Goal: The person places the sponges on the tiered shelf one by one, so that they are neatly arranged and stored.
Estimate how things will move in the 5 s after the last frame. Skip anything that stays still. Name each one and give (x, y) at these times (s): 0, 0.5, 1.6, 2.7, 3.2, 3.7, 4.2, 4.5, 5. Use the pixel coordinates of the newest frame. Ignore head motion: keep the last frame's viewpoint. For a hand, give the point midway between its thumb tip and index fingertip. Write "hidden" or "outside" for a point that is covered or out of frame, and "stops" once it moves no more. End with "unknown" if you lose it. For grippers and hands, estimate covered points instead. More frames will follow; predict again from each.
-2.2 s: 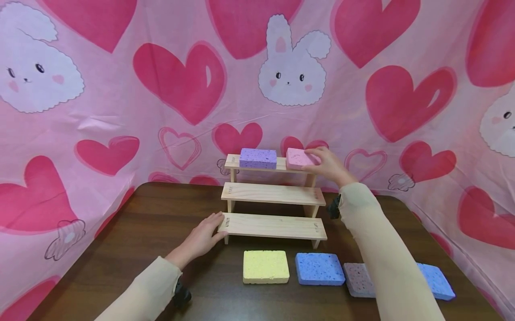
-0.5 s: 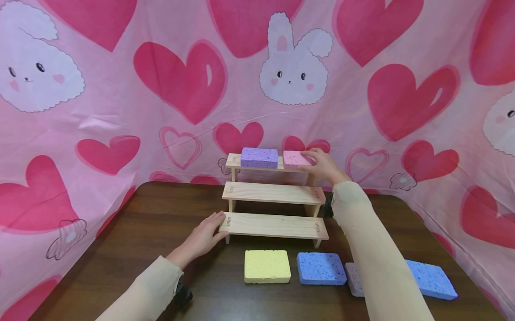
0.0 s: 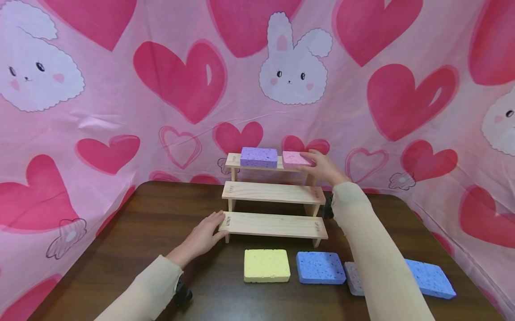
right hand: (300, 160) (303, 159) (312, 156) (333, 172) (342, 179) (358, 189) (375, 201) (381, 206) (394, 217)

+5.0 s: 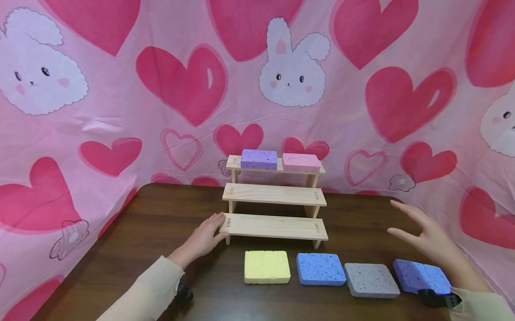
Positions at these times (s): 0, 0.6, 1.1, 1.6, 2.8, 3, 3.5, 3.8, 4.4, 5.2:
blue sponge: (423, 279) (423, 279) (423, 279) (423, 279) (420, 277) (420, 277) (419, 275) (419, 276) (417, 271) (415, 261)
right hand: (393, 217) (405, 233) (407, 248) (414, 261) (413, 275) (414, 275) (417, 276) (416, 277) (418, 274) (419, 264)

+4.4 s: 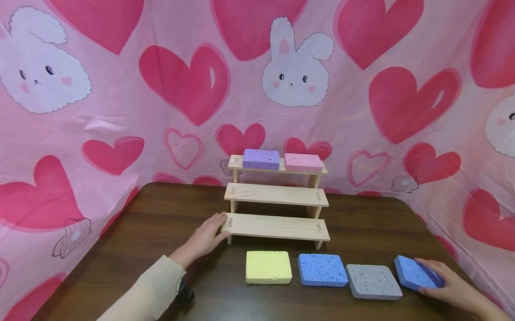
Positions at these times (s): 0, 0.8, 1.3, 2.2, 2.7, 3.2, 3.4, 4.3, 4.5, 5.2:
blue sponge: (422, 275) (420, 265) (414, 255) (401, 234) (395, 228) (386, 222) (383, 220) (369, 208) (364, 203) (344, 193)
right hand: (420, 276) (422, 266) (414, 256) (401, 237) (394, 229) (386, 224) (382, 221) (367, 209) (363, 204) (343, 194)

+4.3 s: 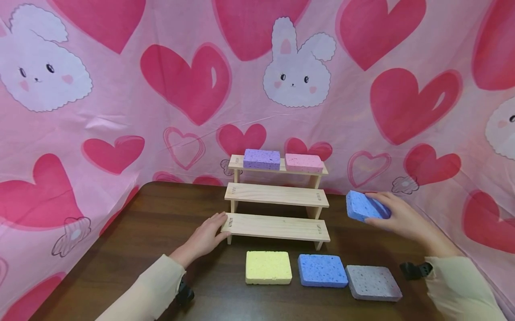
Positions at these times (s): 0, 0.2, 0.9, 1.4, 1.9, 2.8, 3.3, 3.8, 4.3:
blue sponge: (369, 209) (364, 204) (345, 193) (333, 189) (319, 187) (295, 189) (284, 189) (275, 188) (268, 187)
right hand: (368, 210) (364, 205) (343, 195) (331, 191) (318, 188) (292, 190) (281, 190) (271, 189) (263, 189)

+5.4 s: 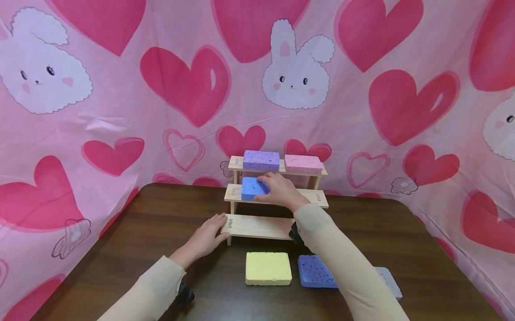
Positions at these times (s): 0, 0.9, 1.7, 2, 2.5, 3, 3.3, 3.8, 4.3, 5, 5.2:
right hand: (255, 190) (254, 191) (255, 190) (257, 190) (262, 189) (269, 187) (273, 187) (285, 187) (300, 189) (321, 196) (329, 200)

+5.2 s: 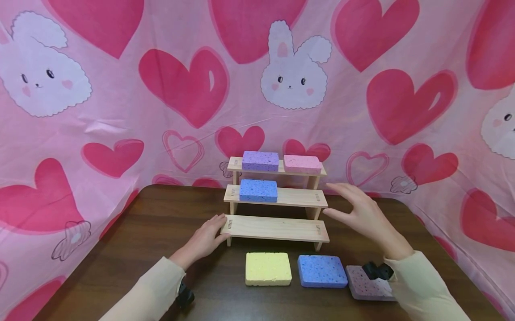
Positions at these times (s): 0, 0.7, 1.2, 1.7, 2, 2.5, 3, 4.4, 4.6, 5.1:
right hand: (327, 200) (348, 210) (354, 226) (359, 235) (361, 243) (364, 256) (363, 274) (367, 284) (368, 283) (370, 277)

